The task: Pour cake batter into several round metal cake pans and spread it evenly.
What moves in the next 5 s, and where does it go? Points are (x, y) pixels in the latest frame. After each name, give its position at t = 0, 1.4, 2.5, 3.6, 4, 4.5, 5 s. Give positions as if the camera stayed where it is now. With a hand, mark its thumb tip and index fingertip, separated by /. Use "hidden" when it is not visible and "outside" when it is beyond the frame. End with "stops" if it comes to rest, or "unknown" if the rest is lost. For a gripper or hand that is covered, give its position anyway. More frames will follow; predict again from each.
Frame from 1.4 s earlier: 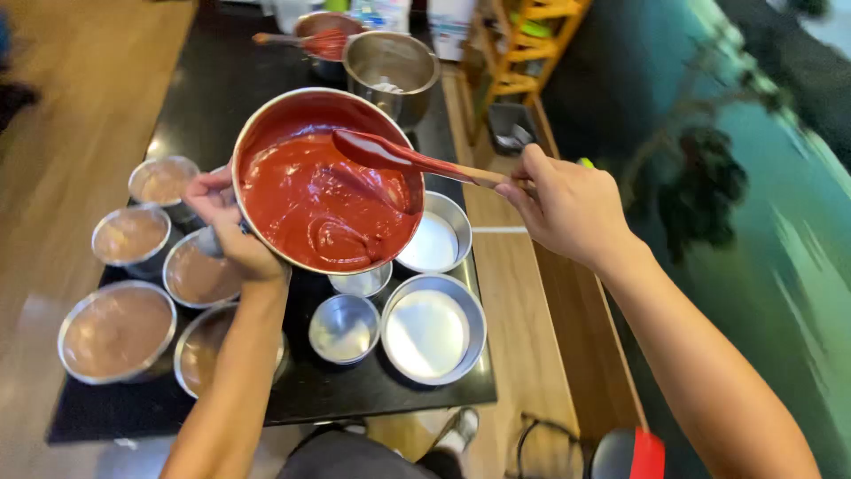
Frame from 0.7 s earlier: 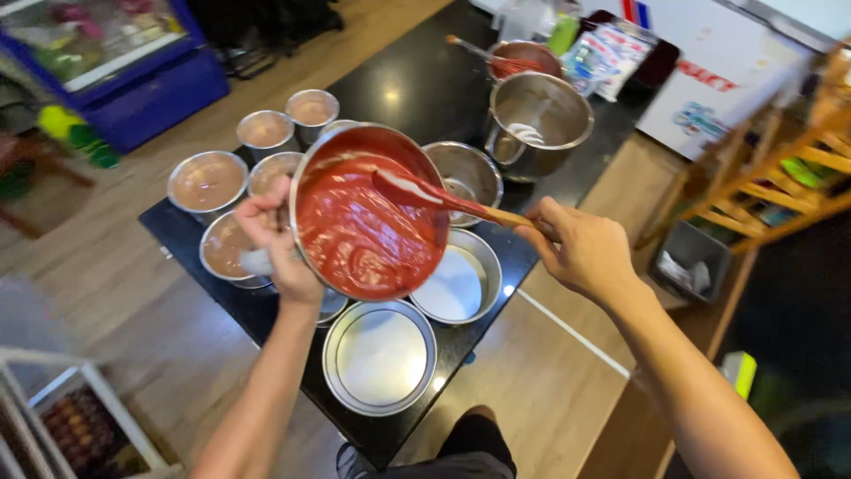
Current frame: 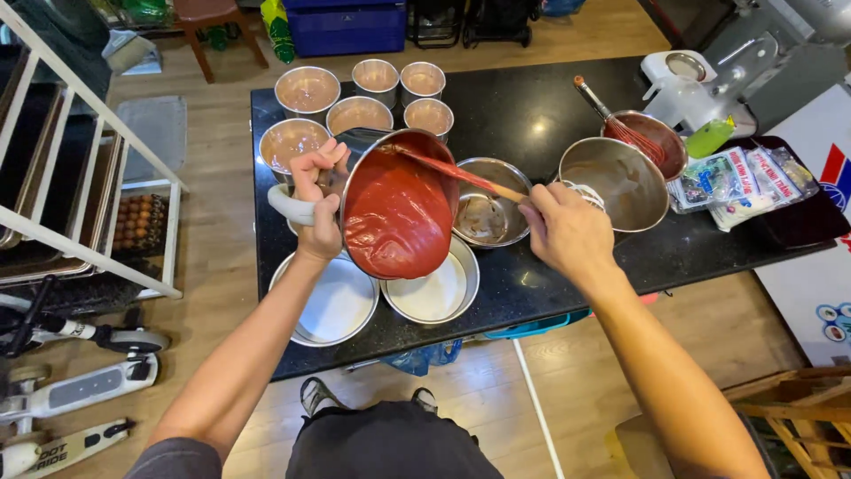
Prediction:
steel mixing bowl with grey handle and red batter: (386, 204) (395, 210) (364, 185) (348, 191) (353, 188) (339, 200) (327, 224)
red spatula with wooden handle: (459, 173) (475, 237) (471, 256) (470, 280) (450, 220) (409, 216) (394, 192)
left hand: (332, 198)/(326, 160) (339, 208)/(332, 173) (313, 190)/(298, 163) (293, 197)/(279, 173) (294, 195)/(280, 175) (278, 212)/(257, 180) (289, 236)/(273, 204)
right hand: (522, 208)/(535, 207) (521, 259)/(537, 258) (525, 284)/(541, 286) (512, 301)/(527, 309) (502, 242)/(519, 251) (459, 236)/(476, 232) (436, 214)/(448, 213)

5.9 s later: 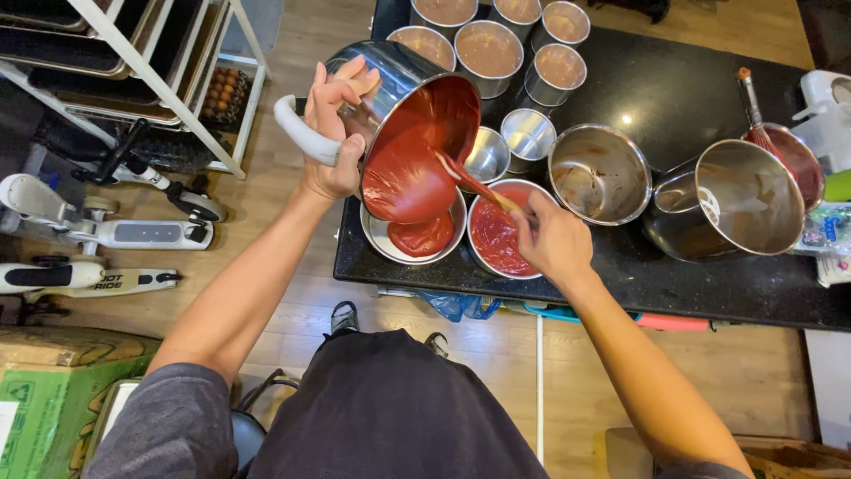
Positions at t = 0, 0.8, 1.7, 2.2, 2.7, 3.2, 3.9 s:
steel mixing bowl with grey handle and red batter: (402, 133) (395, 126) (370, 110) (362, 101) (344, 98) (347, 67) (385, 41)
red spatula with wooden handle: (475, 185) (474, 175) (468, 216) (463, 220) (479, 198) (471, 113) (482, 66)
left hand: (361, 133)/(353, 99) (350, 131)/(340, 94) (333, 117)/(313, 84) (303, 117)/(279, 84) (286, 113)/(263, 76) (280, 74)/(256, 33) (336, 54)/(336, 23)
right hand: (513, 214)/(531, 215) (508, 196)/(527, 199) (524, 244)/(542, 247) (498, 230)/(506, 228) (526, 224)/(544, 223) (524, 158)/(548, 163) (512, 121)/(526, 128)

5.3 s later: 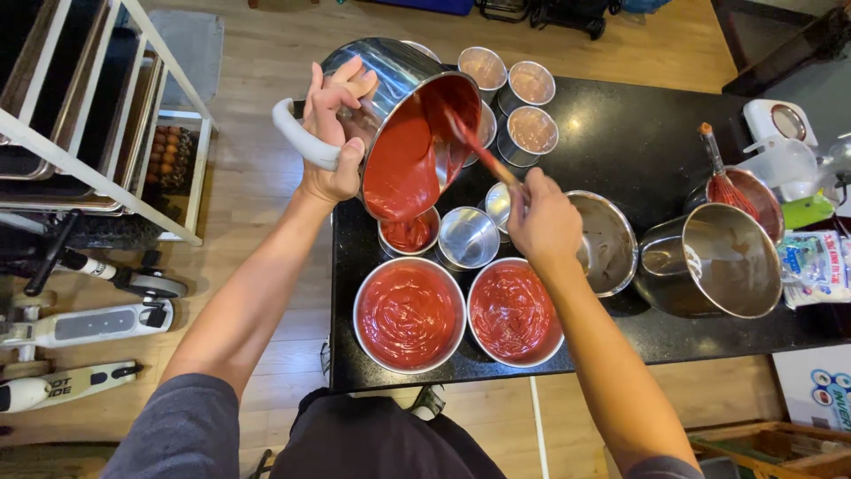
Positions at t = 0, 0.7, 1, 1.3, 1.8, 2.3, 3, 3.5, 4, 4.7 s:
steel mixing bowl with grey handle and red batter: (402, 128) (396, 127) (392, 122) (398, 125) (391, 128) (377, 120) (371, 121) (368, 123) (384, 127) (402, 120)
red spatula with wooden handle: (481, 153) (458, 215) (461, 223) (476, 157) (457, 215) (460, 233) (446, 231) (468, 243) (458, 182) (480, 165)
left hand: (361, 137)/(351, 103) (365, 133)/(355, 105) (367, 131)/(356, 102) (364, 131)/(355, 103) (366, 135)/(355, 104) (344, 125)/(331, 94) (335, 132)/(319, 97) (333, 130)/(314, 95) (334, 132)/(319, 94) (343, 116)/(329, 80)
right hand: (513, 188)/(529, 193) (505, 250)/(523, 254) (516, 257)/(533, 262) (515, 197)/(531, 201) (509, 250)/(527, 253) (509, 265)/(521, 261) (463, 233)/(488, 246) (505, 259)/(525, 269) (501, 218)/(512, 224) (513, 203)/(522, 213)

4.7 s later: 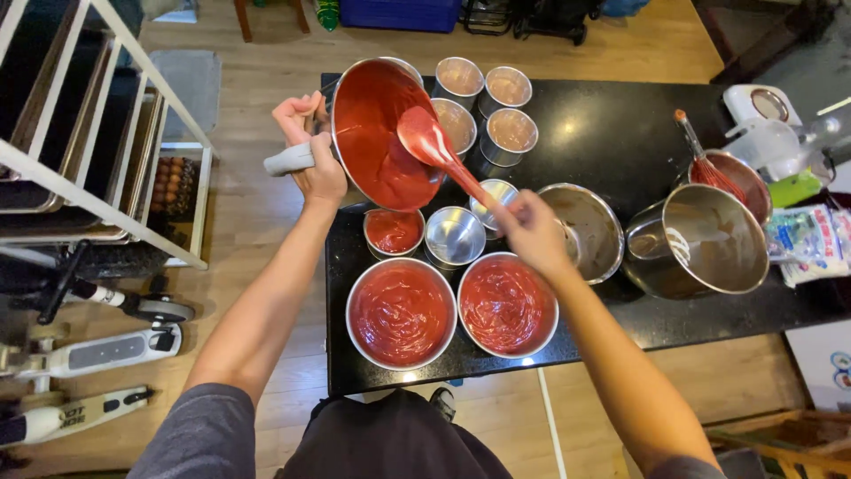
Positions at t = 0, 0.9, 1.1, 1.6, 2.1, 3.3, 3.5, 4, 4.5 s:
steel mixing bowl with grey handle and red batter: (380, 134) (420, 145) (426, 150) (430, 138) (428, 139) (400, 147) (391, 148) (388, 140) (395, 138)
red spatula with wooden handle: (460, 173) (481, 153) (508, 150) (490, 185) (487, 214) (478, 231) (478, 241) (474, 251) (463, 246)
left hand: (323, 135)/(307, 102) (377, 151)/(373, 116) (397, 165)/(395, 136) (409, 167)/(415, 126) (409, 160)/(409, 129) (385, 148)/(379, 111) (385, 150)/(375, 114) (374, 148)/(360, 112) (368, 147)/(354, 114)
right hand: (495, 208)/(505, 216) (522, 192)/(538, 193) (525, 179)/(539, 184) (520, 219)/(535, 224) (527, 251)/(544, 252) (524, 266)/(540, 268) (524, 273)/(540, 276) (511, 268)/(520, 262) (491, 251)/(493, 242)

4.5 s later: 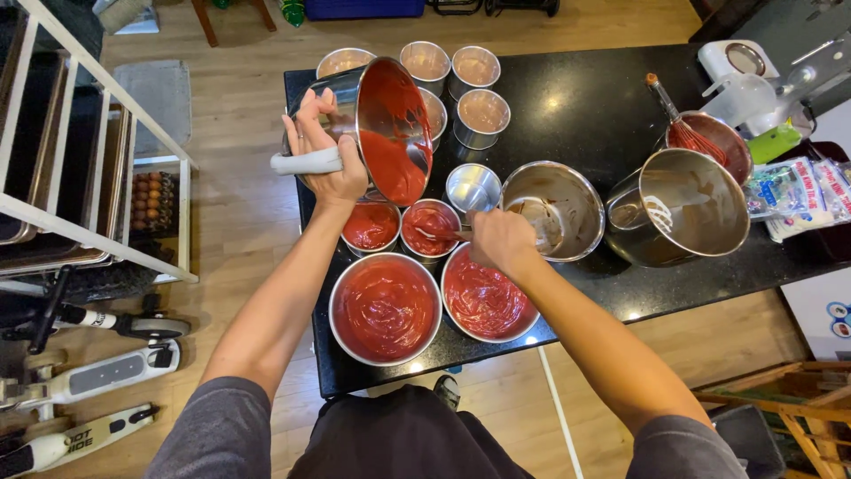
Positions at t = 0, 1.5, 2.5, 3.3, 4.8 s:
steel mixing bowl with grey handle and red batter: (372, 130) (461, 143) (472, 125) (470, 127) (431, 119)
red spatula with wooden handle: (452, 236) (528, 167) (519, 213) (508, 212) (509, 233)
left hand: (346, 141)/(329, 108) (441, 166)/(439, 138) (458, 160)/(464, 137) (456, 158)/(464, 125) (414, 126)/(409, 98)
right hand: (479, 238)/(481, 230) (545, 195)/(559, 199) (560, 244)/(577, 247) (543, 242)/(563, 247) (542, 259)/(552, 255)

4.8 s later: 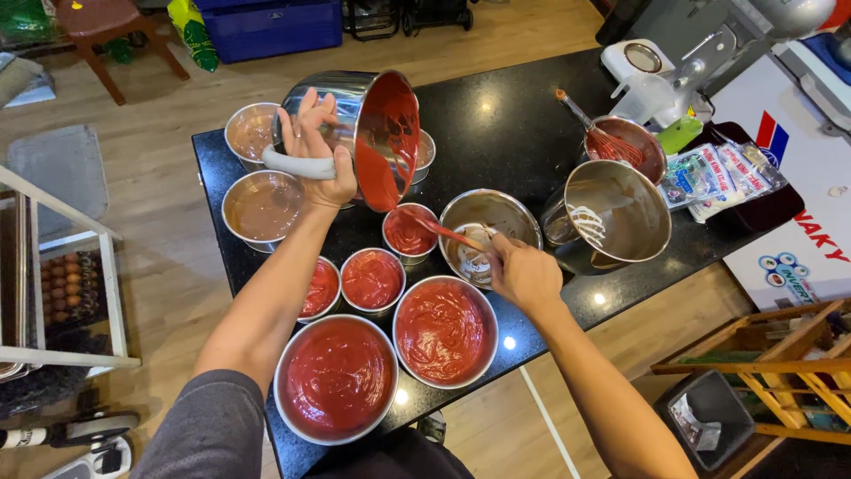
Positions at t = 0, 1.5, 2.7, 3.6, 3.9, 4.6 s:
steel mixing bowl with grey handle and red batter: (356, 138) (301, 150) (312, 163) (329, 148) (312, 143) (356, 173)
red spatula with wooden handle: (455, 237) (443, 207) (457, 236) (391, 212) (460, 219) (472, 242)
left hand: (341, 148)/(331, 121) (231, 166)/(212, 147) (277, 167)/(252, 142) (257, 154)/(240, 132) (226, 147)/(207, 120) (284, 163)/(266, 126)
right hand: (489, 257)/(498, 251) (470, 221)/(490, 215) (490, 265)/(502, 283) (441, 236)/(455, 230) (540, 234)/(559, 221) (537, 241)/(556, 228)

